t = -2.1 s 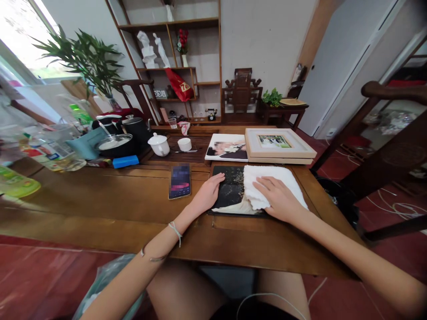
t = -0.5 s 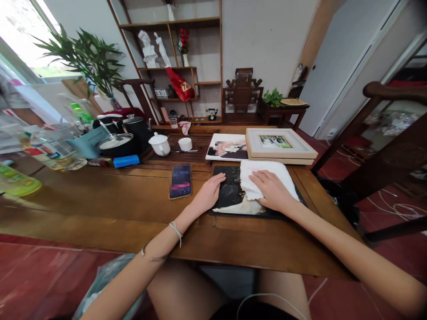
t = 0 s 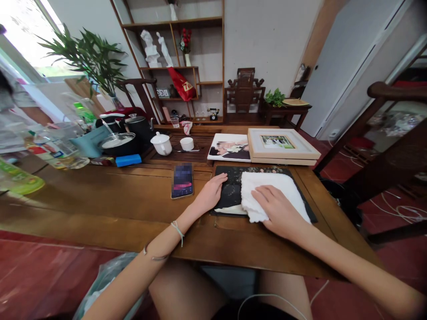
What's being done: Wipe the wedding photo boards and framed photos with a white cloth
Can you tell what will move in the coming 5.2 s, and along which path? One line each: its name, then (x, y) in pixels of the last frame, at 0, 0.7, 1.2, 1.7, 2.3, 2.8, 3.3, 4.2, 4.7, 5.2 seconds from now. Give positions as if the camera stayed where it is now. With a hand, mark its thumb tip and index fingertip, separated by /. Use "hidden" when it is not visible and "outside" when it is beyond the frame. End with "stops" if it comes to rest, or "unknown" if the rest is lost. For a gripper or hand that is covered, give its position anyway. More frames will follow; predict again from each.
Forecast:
white cloth: (272, 197) (263, 176) (271, 201) (266, 184) (265, 206) (259, 176) (250, 204) (233, 167) (277, 176) (242, 174)
left hand: (221, 184)/(230, 180) (222, 184)/(230, 180) (221, 184)/(230, 180) (221, 184)/(229, 180) (221, 184)/(229, 180) (221, 184)/(229, 179) (221, 186)/(231, 179) (221, 184)/(231, 180) (221, 184)/(230, 180) (213, 180)/(216, 171)
right hand: (268, 215)/(251, 196) (258, 188)/(247, 177) (268, 219)/(250, 199) (261, 198)/(248, 185) (254, 227)/(244, 205) (245, 191)/(241, 179) (230, 227)/(225, 204) (217, 167)/(220, 165) (267, 182)/(259, 176) (231, 186)/(225, 173)

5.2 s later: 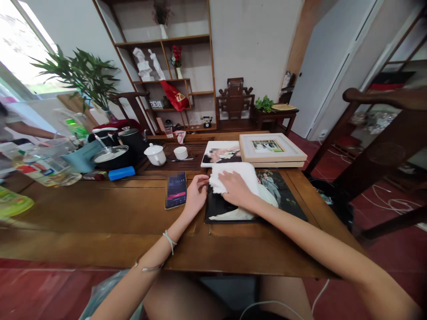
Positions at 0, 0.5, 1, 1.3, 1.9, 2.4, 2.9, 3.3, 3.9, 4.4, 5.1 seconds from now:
white cloth: (234, 180) (281, 196) (252, 182) (249, 207) (283, 181) (270, 210) (278, 177) (288, 200) (279, 177) (287, 200) (261, 177)
left hand: (206, 188)/(209, 179) (214, 189)/(215, 183) (216, 190)/(220, 186) stops
right hand: (225, 192)/(218, 180) (277, 213)/(260, 191) (241, 194)/(234, 180) (246, 231)/(228, 211) (272, 192)/(264, 175) (270, 234)/(247, 211) (272, 191)/(259, 174) (286, 221)/(263, 198) (274, 187)/(264, 175) (287, 221)/(264, 196) (252, 190)/(244, 176)

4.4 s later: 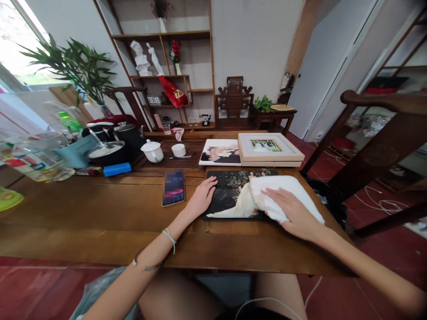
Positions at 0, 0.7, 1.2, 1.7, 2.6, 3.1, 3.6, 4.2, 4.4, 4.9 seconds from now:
white cloth: (284, 198) (258, 176) (253, 205) (241, 183) (229, 170) (246, 175) (284, 181) (277, 188) (279, 178) (264, 212)
right hand: (283, 219)/(262, 195) (250, 188)/(242, 174) (253, 228)/(232, 206) (224, 198)/(221, 182) (211, 173)/(216, 174) (236, 182)/(235, 175) (274, 192)/(267, 180) (272, 205)/(257, 185) (270, 193)/(261, 176) (265, 237)/(242, 210)

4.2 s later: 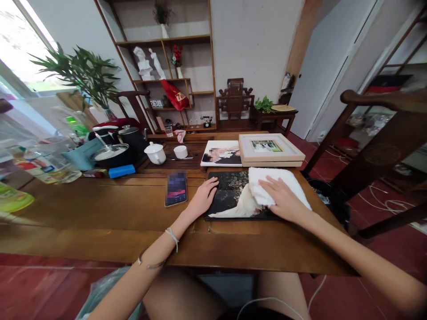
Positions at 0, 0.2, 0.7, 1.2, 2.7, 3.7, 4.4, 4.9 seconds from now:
white cloth: (278, 188) (279, 178) (265, 211) (261, 182) (292, 199) (240, 178) (226, 196) (238, 214)
left hand: (216, 188)/(221, 184) (216, 188)/(220, 184) (216, 188)/(221, 183) (216, 188)/(221, 184) (216, 188)/(221, 184) (212, 186)/(214, 178) (204, 179)/(206, 177) (196, 172)/(204, 174)
right hand: (273, 204)/(258, 185) (271, 192)/(262, 176) (266, 236)/(243, 210) (251, 194)/(244, 179) (279, 208)/(268, 190) (229, 189)/(224, 179) (219, 218)/(206, 199) (234, 221)/(221, 213)

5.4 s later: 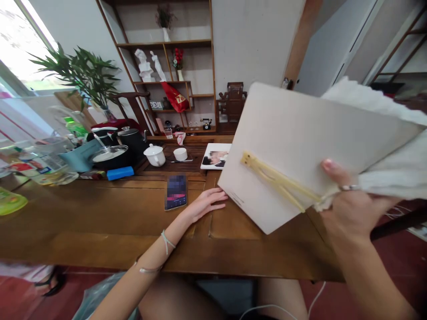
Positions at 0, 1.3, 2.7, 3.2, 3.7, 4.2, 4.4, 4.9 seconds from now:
white cloth: (387, 147) (297, 192) (275, 194) (274, 195) (280, 191) (274, 184) (275, 187) (291, 216)
dark wedding photo board with white back and stand: (307, 151) (252, 198) (247, 201) stops
left hand: (224, 193)/(226, 191) (213, 185)/(216, 185) (219, 200)/(209, 185) (219, 199)/(216, 189) (218, 196)/(221, 187) stops
right hand: (321, 166)/(360, 149) (301, 201)/(291, 193) (281, 202)/(260, 194) (283, 203)/(261, 193) (286, 199)/(266, 187) (271, 196)/(256, 183) (271, 199)/(256, 183) (291, 237)/(262, 211)

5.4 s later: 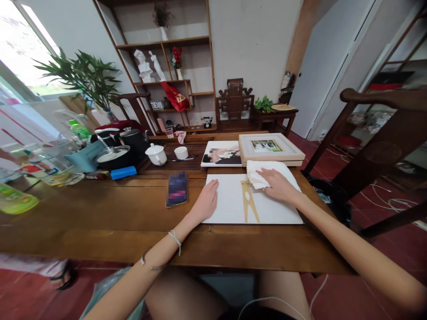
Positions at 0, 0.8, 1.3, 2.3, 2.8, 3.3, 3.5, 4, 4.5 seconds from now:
white cloth: (272, 177) (277, 189) (282, 200) (270, 186) (280, 207) (244, 178) (239, 178) (273, 180) (257, 178)
right hand: (266, 186)/(255, 172) (271, 202)/(256, 184) (277, 217)/(258, 195) (256, 195)/(252, 181) (273, 225)/(256, 201) (231, 186)/(231, 182) (229, 191)/(224, 182) (264, 185)/(262, 183) (244, 186)/(241, 179)

